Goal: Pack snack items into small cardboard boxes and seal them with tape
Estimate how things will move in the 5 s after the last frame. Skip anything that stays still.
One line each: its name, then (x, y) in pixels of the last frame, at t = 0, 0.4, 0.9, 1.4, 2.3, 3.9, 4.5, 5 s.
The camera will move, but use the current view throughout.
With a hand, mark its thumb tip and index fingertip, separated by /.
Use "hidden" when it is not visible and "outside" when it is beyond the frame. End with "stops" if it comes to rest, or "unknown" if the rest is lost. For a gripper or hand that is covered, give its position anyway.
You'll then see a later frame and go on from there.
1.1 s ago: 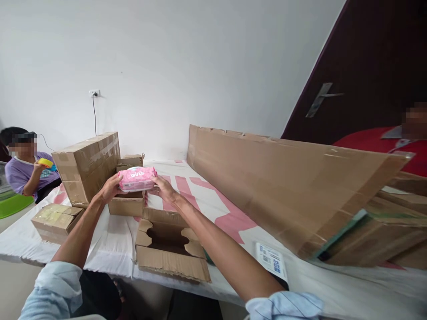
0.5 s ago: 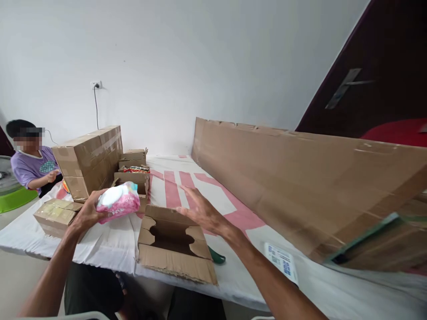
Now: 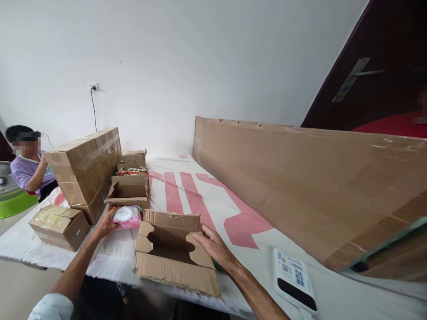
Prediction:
pink and white soft packet: (127, 217) (130, 215) (134, 209) (139, 197) (134, 189) hidden hidden hidden
small empty cardboard box with notched flaps: (173, 252) (176, 252) (178, 248) (180, 246) (155, 214) (126, 200) stops
small open cardboard box: (128, 191) (128, 191) (135, 184) (138, 176) (135, 173) stops
green utility knife: hidden hidden hidden hidden hidden (206, 244) (167, 236) (167, 225)
small taped cardboard box with white label: (59, 227) (59, 227) (59, 227) (59, 227) (59, 227) (68, 231) (131, 260) (142, 254)
left hand: (118, 226)/(124, 208) (121, 223)/(126, 204) (128, 215)/(131, 200) (134, 202)/(135, 188) (149, 239)/(155, 223) (56, 219)/(48, 215) (104, 241)/(105, 232) (110, 245)/(115, 238)
right hand: (190, 232)/(190, 233) (193, 230)/(193, 236) (197, 228)/(197, 236) (200, 229)/(197, 236) (173, 202)/(175, 208) (214, 251)/(212, 250) (170, 244)/(167, 241) (170, 231)/(170, 229)

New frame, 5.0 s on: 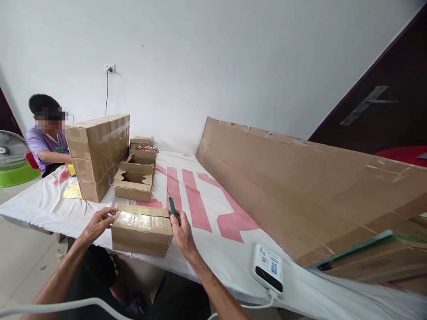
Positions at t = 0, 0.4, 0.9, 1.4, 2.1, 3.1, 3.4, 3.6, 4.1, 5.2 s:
green utility knife: (172, 206) (175, 205) (147, 216) (140, 215) (145, 217) (156, 214) (178, 213) (196, 215) (193, 231) (218, 251)
small taped cardboard box with white label: (142, 230) (146, 228) (145, 230) (147, 231) (149, 233) (150, 228) (150, 227) (151, 230) (153, 226) (146, 225)
left hand: (117, 217)/(119, 213) (125, 220)/(129, 212) (122, 229)/(128, 214) (122, 230)/(127, 215) (119, 235)/(126, 221) (124, 228)/(131, 216) (125, 226)/(131, 213) (126, 225)/(130, 210) (129, 239)/(132, 202) (117, 208)/(119, 197)
right hand: (171, 213)/(170, 212) (174, 213)/(173, 211) (155, 215)/(150, 218) (145, 212)/(141, 217) (151, 212)/(150, 218) (166, 212)/(164, 216) (188, 211)/(189, 217) (203, 210)/(199, 216) (196, 233)/(193, 228) (187, 226)/(184, 212)

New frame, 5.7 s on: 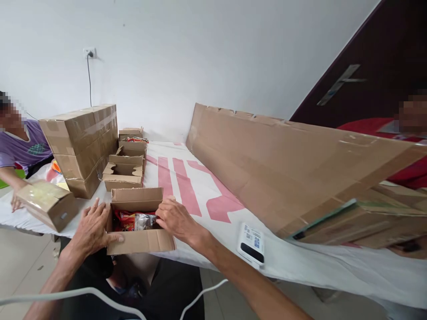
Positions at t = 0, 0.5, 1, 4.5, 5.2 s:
small taped cardboard box with white label: (138, 223) (142, 224) (142, 223) (142, 222) (152, 228)
red snack pouch: (135, 220) (135, 220) (133, 221) (133, 171) (92, 151)
left hand: (122, 235)/(115, 209) (123, 235)/(119, 206) (125, 235)/(119, 207) (132, 183)/(132, 174) (102, 170)/(97, 164)

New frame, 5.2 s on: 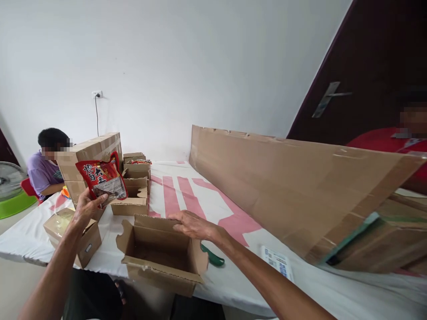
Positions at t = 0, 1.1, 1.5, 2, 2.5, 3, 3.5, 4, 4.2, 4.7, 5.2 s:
small empty cardboard box with notched flaps: (132, 198) (132, 198) (132, 198) (132, 198) (132, 198) (132, 198) (132, 198) (132, 198) (132, 198) (132, 198) (137, 177)
small taped cardboard box with white label: (162, 254) (167, 255) (170, 246) (194, 226) (211, 211) stops
red snack pouch: (102, 179) (114, 188) (126, 206) (131, 210) (129, 214) (132, 214) (129, 213) (127, 213) (128, 214) (129, 204) (135, 192)
left hand: (110, 194)/(105, 188) (119, 202)/(114, 196) (128, 221)/(125, 214) (129, 221)/(127, 215) (131, 222)/(128, 219) (121, 215)/(125, 209) (127, 224)/(128, 210) (125, 219)/(115, 204) (125, 220)/(115, 203) (129, 209)/(118, 196) (135, 195)/(123, 185)
right hand: (174, 228)/(165, 226) (166, 224)/(160, 223) (169, 220)/(169, 224) unknown

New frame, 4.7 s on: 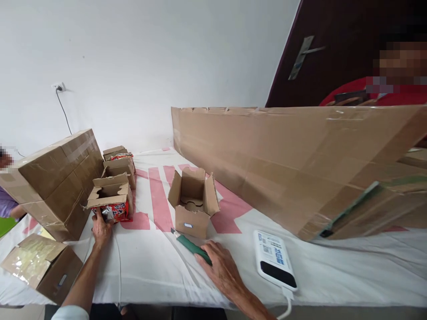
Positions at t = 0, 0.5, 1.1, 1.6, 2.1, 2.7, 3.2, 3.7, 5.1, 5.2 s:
small empty cardboard box with notched flaps: (111, 195) (116, 182) (115, 185) stops
green utility knife: (193, 247) (193, 247) (193, 247) (192, 256) (177, 253) (138, 252) (140, 254) (105, 271) (130, 253) (141, 252)
red snack pouch: (112, 212) (117, 197) (115, 194) (113, 202) stops
small cardboard box with yellowish tape: (42, 267) (42, 267) (42, 267) (49, 275) (89, 267) (121, 269) (122, 270) (123, 264) (126, 260) (125, 261)
left hand: (112, 218)/(98, 207) (118, 201)/(104, 192) (119, 200)/(107, 190) (55, 234)/(52, 227) (56, 259)/(55, 254) (81, 263)/(91, 255) (87, 276)/(95, 261) (88, 282)/(95, 258) (90, 280)/(98, 256) (90, 280)/(100, 256)
right hand: (197, 251)/(201, 256) (199, 253)/(201, 256) (196, 252)/(199, 254) (196, 256)/(199, 256) (184, 255)/(185, 251) (148, 255)/(149, 253) (149, 259)/(150, 255) (128, 257)/(128, 254) (145, 240)/(154, 247) (154, 239)/(162, 247)

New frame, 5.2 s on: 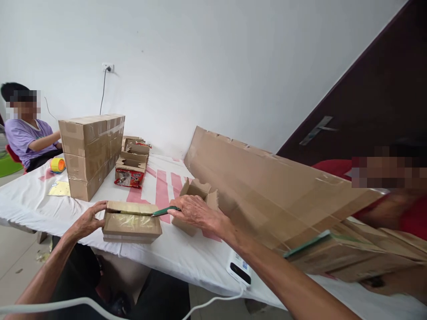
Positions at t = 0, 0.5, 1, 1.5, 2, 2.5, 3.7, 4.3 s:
green utility knife: (163, 212) (181, 225) (193, 247) (193, 247) hidden hidden hidden hidden
left hand: (108, 223)/(117, 210) (113, 223)/(116, 200) (112, 227)/(115, 193) (119, 223)/(118, 198) (117, 223)/(118, 199) (115, 213)/(116, 194) (119, 213)/(119, 199) (109, 208)/(113, 197)
right hand: (169, 210)/(173, 218) (189, 233)/(183, 227) (159, 223)/(161, 212) (158, 216)/(158, 211) (151, 221)/(150, 220) (151, 225)/(148, 221) (150, 219)/(148, 209) (146, 219)/(148, 209)

